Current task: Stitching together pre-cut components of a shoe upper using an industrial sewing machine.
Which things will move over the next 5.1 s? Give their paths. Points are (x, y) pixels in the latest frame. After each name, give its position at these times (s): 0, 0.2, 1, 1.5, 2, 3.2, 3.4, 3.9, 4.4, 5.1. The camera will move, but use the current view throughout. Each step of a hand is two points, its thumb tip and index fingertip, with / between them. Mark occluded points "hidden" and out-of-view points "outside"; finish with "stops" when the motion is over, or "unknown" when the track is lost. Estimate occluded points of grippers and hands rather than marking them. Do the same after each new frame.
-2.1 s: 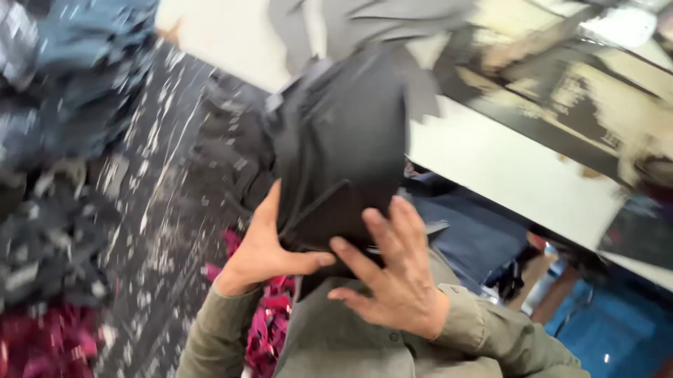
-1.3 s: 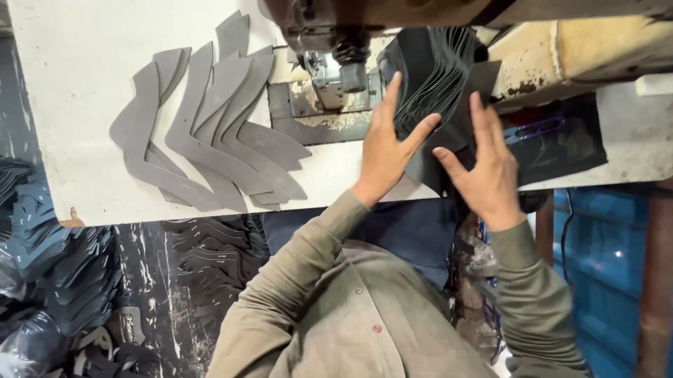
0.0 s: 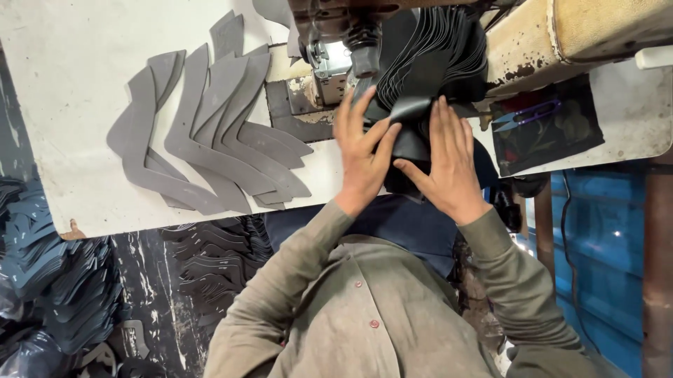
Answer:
stack of black leather pieces: (426, 89) (458, 82) (500, 73) (525, 69) (526, 52) (494, 74) stops
grey V-shaped lining piece: (181, 144) (181, 144) (181, 144) (181, 144) (181, 144) (223, 16) (214, 15) (356, 91) (380, 138) (361, 117)
black leather piece: hidden hidden hidden hidden (455, 84) (415, 115) (404, 115) (365, 127) (360, 193) (380, 41)
left hand: (397, 128)/(396, 120) (385, 147)/(385, 144) (417, 120)/(393, 74) (435, 134)/(423, 65) (416, 131)/(404, 77) (236, 31)/(202, 2) (226, 20)/(201, 4) (333, 116)/(338, 107) (367, 48)/(397, 36) (399, 41)/(403, 11)
right hand: (397, 162)/(441, 103) (412, 171)/(443, 123) (492, 121)/(493, 127) (497, 118)/(506, 116) (447, 107)/(463, 94) (420, 133)/(422, 134) (411, 125)/(415, 124) (351, 122)/(353, 120) (380, 170)/(377, 170) (354, 151)/(352, 153)

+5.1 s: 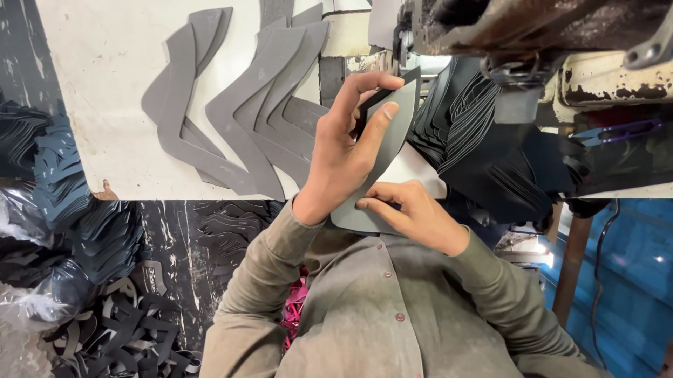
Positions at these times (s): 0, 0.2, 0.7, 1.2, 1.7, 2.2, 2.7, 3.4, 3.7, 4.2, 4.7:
grey V-shaped lining piece: (357, 200) (355, 196) (345, 202) (344, 213) (348, 203) (341, 202) (345, 187) (368, 166) (384, 152) (401, 93) (410, 69)
black leather piece: (373, 105) (377, 96) (361, 103) (338, 245) (357, 230) (353, 111) (368, 87) (359, 83) (383, 182) (370, 113) (376, 42)
left hand: (388, 111)/(387, 84) (395, 105)/(392, 81) (384, 134)/(365, 72) (344, 132)/(368, 109) (386, 119)/(388, 89) (373, 123)/(376, 85) (388, 99)/(397, 69) (395, 75)/(389, 41) (389, 87)/(382, 48) (397, 110)/(383, 75) (387, 46)/(386, 19)
right hand: (366, 205)/(365, 205) (363, 202)/(360, 202) (361, 206)/(360, 203) (365, 225)/(361, 217) (359, 202)/(354, 197) (356, 211)/(355, 206) (357, 197)/(357, 194) (381, 172)/(379, 166) (400, 146)/(396, 144) (441, 97)/(445, 88) (428, 101)/(424, 97)

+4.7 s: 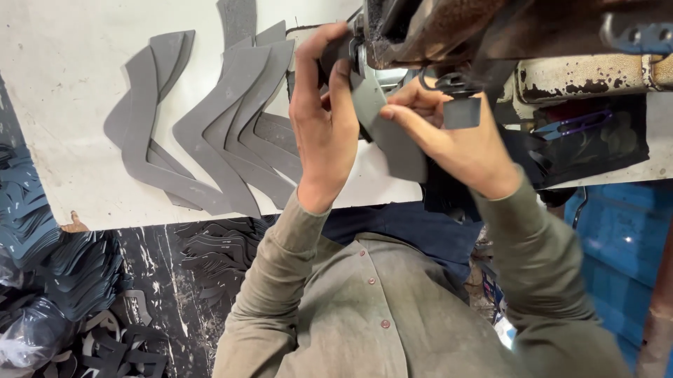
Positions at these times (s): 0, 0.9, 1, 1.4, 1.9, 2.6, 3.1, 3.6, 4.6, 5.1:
grey V-shaped lining piece: (365, 89) (352, 81) (349, 78) (348, 66) (326, 49) hidden hidden hidden hidden hidden
grey V-shaped lining piece: (189, 131) (189, 131) (189, 131) (189, 131) (189, 131) (192, 140) (157, 198) (260, 204) (348, 261) (345, 249)
black leather piece: hidden hidden hidden hidden hidden (442, 167) (500, 125) (355, 155) (377, 241) (379, 251)
grey V-shaped lining piece: hidden hidden hidden hidden hidden hidden (167, 114) (202, 125) (227, 141) (165, 138)
left hand: (344, 67)/(340, 43) (348, 133)/(340, 89) (343, 132)/(337, 89) (350, 119)/(347, 80) (345, 49)/(340, 36) (210, 131)/(185, 122) (135, 168)/(141, 144) (248, 182)/(258, 179) (334, 123)/(313, 76) (273, 176)/(269, 162)
right hand: (391, 114)/(388, 111) (374, 133)/(370, 134) (369, 142)/(361, 145) (371, 127)/(360, 127) (425, 123)/(418, 116) (457, 180)/(464, 177) (545, 106)/(539, 122) (355, 180)/(350, 176) (368, 267)/(370, 256) (366, 260)/(363, 248)

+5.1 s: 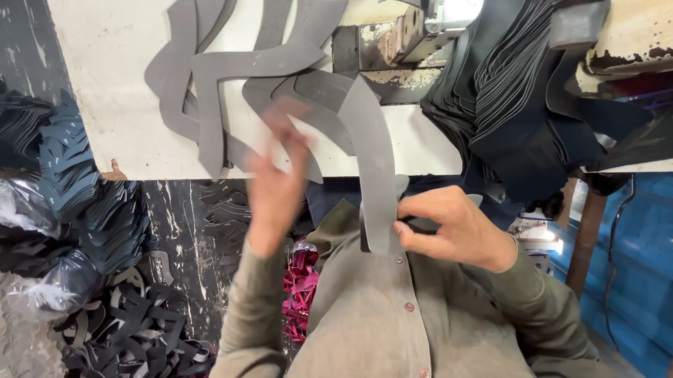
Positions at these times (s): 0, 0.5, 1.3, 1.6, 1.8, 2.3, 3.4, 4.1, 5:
grey V-shaped lining piece: (380, 215) (385, 194) (374, 183) (361, 179) (355, 175) (386, 158) (424, 57) (403, 51) (390, 3)
black leather piece: (412, 223) (420, 201) (365, 111) (364, 84) (361, 66) (369, 62) (379, 59) outside hidden
left hand: (305, 137)/(301, 123) (385, 161)/(388, 160) (393, 99)/(389, 47) (390, 79)/(399, 47) (391, 62)/(391, 33) (405, 55)/(393, 27) (401, 59)/(389, 16) (394, 50)/(393, 22) (399, 10)/outside
right hand: (399, 231)/(395, 219) (400, 201)/(402, 196) (386, 192)/(380, 187) (366, 184)/(362, 181) (368, 179)/(364, 173) (406, 161)/(398, 155) (461, 64)/(471, 53) (413, 101)/(404, 103) (560, 68)/(556, 52)

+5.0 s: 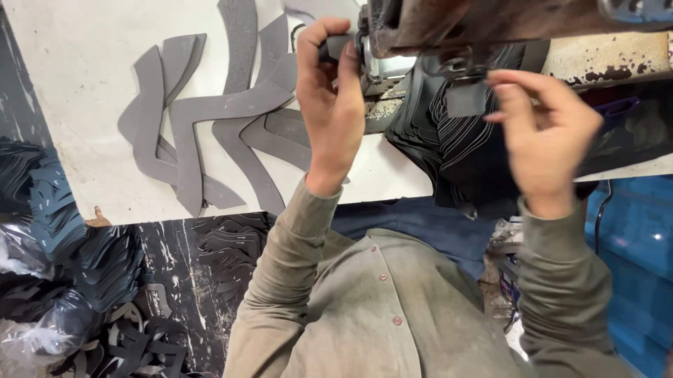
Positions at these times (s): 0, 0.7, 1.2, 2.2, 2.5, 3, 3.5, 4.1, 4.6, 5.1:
grey V-shaped lining piece: (184, 113) (197, 119) (238, 178) (330, 217) (313, 214) (318, 202) (346, 188) (342, 133) (372, 112) (352, 93)
black leather piece: hidden (529, 123) (398, 144) (332, 142) (323, 123) (303, 207) (351, 207) (328, 138) (338, 79) (323, 63)
left hand: (354, 47)/(347, 33) (205, 125)/(187, 101) (227, 167)/(234, 165) (354, 133)/(350, 89) (346, 120)/(350, 87) (354, 112)/(346, 66) (358, 100)/(346, 71) (357, 133)/(340, 103) (348, 87)/(341, 49) (345, 115)/(336, 73)
right hand: (505, 85)/(500, 71) (527, 132)/(546, 116) (407, 161)/(403, 158) (351, 215)/(345, 208) (333, 212)/(331, 209) (345, 196)/(342, 191) (375, 174)/(371, 169) (394, 124)/(397, 113) (399, 109)/(408, 104) (373, 138)/(364, 137)

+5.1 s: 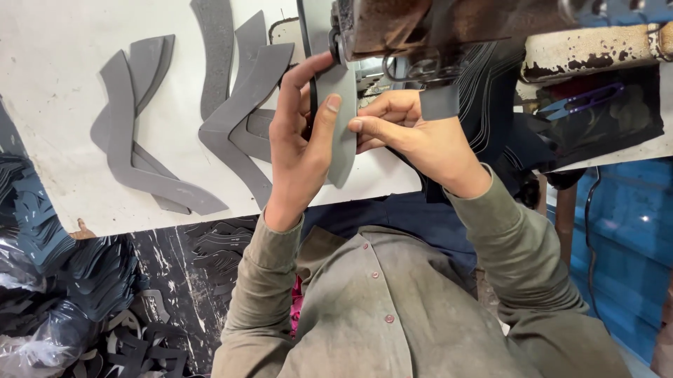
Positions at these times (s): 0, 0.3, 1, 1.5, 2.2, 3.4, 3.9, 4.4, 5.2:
stack of black leather pieces: (478, 126) (478, 126) (478, 126) (448, 122) (464, 114) (426, 129) stops
grey V-shaped lining piece: (336, 73) (326, 62) (306, 44) hidden hidden hidden hidden hidden hidden
grey V-shaped lining piece: (214, 133) (214, 133) (214, 133) (214, 133) (214, 133) (190, 168) (320, 183) (335, 191) (354, 222)
black leather piece: hidden hidden hidden hidden (486, 118) (472, 114) (346, 144) (369, 191) (345, 251)
left hand: (333, 100)/(321, 56) (328, 111)/(322, 73) (324, 42)/(317, 32) (433, 188)/(431, 190) (447, 122)/(439, 87) (185, 156)/(188, 147) (305, 169)/(303, 145) (321, 171)/(333, 162) (336, 126)/(350, 103)
right hand: (363, 123)/(355, 122) (358, 115)/(349, 117) (395, 109)/(386, 95) (472, 155)/(489, 145) (469, 121)/(493, 98) (498, 114)/(505, 97) (334, 183)/(321, 174) (350, 189)/(340, 183) (374, 225)/(373, 221)

